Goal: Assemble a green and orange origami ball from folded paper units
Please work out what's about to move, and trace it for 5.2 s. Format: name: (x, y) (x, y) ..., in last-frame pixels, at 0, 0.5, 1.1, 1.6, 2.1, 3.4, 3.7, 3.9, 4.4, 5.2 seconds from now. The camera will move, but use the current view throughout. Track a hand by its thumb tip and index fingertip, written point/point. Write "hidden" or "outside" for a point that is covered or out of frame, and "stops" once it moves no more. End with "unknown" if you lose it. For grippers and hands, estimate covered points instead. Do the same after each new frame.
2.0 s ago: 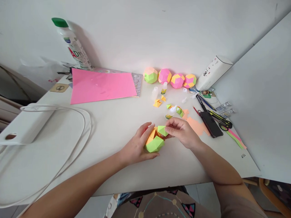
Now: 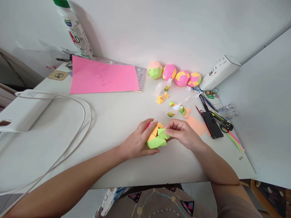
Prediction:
left hand: (158, 151)/(158, 121) (159, 152)/(159, 122) (159, 156)/(161, 125) (159, 155)/(162, 126) (159, 155)/(162, 126) (159, 148)/(161, 127) (158, 146)/(161, 126) (157, 145)/(161, 125) (157, 146)/(161, 125) (152, 134)/(157, 123)
right hand: (164, 129)/(167, 131) (163, 131)/(165, 132) (161, 134)/(164, 133) (160, 133)/(163, 134) (161, 133)/(162, 133) (158, 134)/(161, 136) (157, 135)/(161, 136) (157, 137)/(161, 136) (156, 141)/(160, 136) (156, 140)/(162, 135)

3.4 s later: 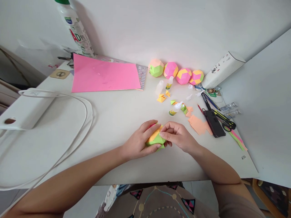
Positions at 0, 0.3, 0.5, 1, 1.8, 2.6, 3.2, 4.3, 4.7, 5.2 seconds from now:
left hand: (160, 146)/(162, 125) (159, 144)/(162, 124) (159, 144)/(163, 123) (159, 145)/(162, 123) (153, 132)/(158, 121) (154, 144)/(162, 123) (161, 152)/(162, 123) (160, 150)/(162, 127) (157, 144)/(160, 123) (153, 130)/(156, 121)
right hand: (159, 133)/(162, 134) (159, 134)/(162, 134) (158, 136)/(162, 134) (157, 139)/(161, 134) (157, 138)/(163, 133) (156, 142)/(163, 135) (157, 138)/(162, 136) (159, 133)/(162, 134) (163, 129)/(164, 131) (166, 137)/(162, 127)

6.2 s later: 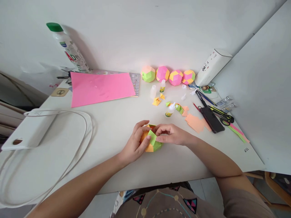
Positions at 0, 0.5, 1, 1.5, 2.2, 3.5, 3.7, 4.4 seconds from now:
green and orange origami ball: (151, 139) (152, 139) (153, 139) (153, 139) (154, 137) (156, 136) (156, 137) (163, 139)
left hand: (149, 135)/(152, 131) (149, 136)/(152, 129) (150, 137)/(154, 130) (150, 137)/(154, 130) (145, 128)/(150, 123) (152, 142)/(158, 138) (152, 141)/(158, 137) (154, 143)/(160, 128)
right hand: (156, 139)/(157, 139) (154, 139)/(157, 140) (154, 146)/(157, 145) (152, 150)/(157, 148) (160, 136)/(155, 130) (160, 138)/(155, 135) (159, 137)/(155, 133) (165, 142)/(163, 140)

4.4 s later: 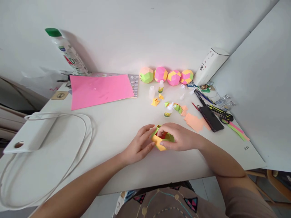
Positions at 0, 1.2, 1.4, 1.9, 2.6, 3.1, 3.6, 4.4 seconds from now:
green and orange origami ball: (161, 139) (159, 142) (158, 142) (158, 141) (156, 142) (155, 143) (157, 149) (157, 150)
small glue bottle with yellow label: (169, 110) (169, 110) (169, 110) (169, 110) (170, 110) (182, 115) (171, 131) (170, 136)
left hand: (153, 143)/(159, 128) (158, 153)/(158, 146) (157, 151)/(159, 148) (156, 150)/(160, 147) (151, 138)/(151, 143) (152, 139)/(150, 144) (155, 145)/(155, 149) (155, 147)/(156, 151)
right hand: (163, 142)/(161, 140) (162, 146)/(158, 147) (162, 144)/(158, 147) (161, 141)/(158, 145) (167, 115)/(170, 107) (181, 122)/(185, 107) (169, 134)/(172, 126) (164, 138)/(172, 131)

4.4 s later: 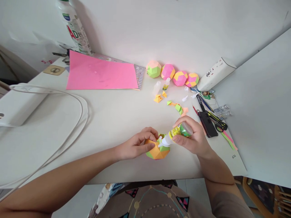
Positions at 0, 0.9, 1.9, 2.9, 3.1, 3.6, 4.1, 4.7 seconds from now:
small glue bottle with yellow label: (175, 134) (174, 134) (175, 133) (175, 134) (175, 135) (181, 126) (173, 108) (171, 113)
right hand: (170, 136)/(177, 130) (171, 135)/(177, 130) (171, 133)/(177, 130) (170, 135)/(177, 131) (170, 135)/(176, 132) (182, 121)/(181, 121) (169, 114)/(170, 106) (172, 123)/(175, 117)

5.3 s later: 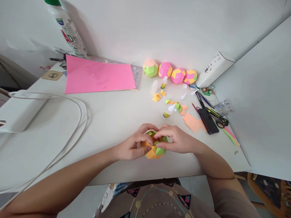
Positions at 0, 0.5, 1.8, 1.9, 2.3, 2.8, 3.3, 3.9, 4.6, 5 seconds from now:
green and orange origami ball: (155, 145) (155, 145) (155, 146) (155, 146) (155, 146) (154, 146) (155, 145) (152, 130) (154, 123) (149, 130)
left hand: (152, 147)/(152, 150) (151, 146)/(153, 149) (152, 147)/(153, 151) (152, 147)/(154, 151) (151, 145)/(156, 148) (152, 146)/(156, 148) (152, 145)/(154, 147) (153, 143)/(147, 114) (145, 123)/(150, 113) (141, 117)/(155, 122)
right hand: (157, 146)/(152, 143) (157, 146)/(153, 144) (159, 147)/(159, 149) (159, 147)/(158, 149) (154, 147)/(154, 147) (154, 147)/(153, 147) (153, 146)/(153, 146) (157, 130)/(159, 130) (157, 129)/(157, 129) (159, 141)/(153, 139)

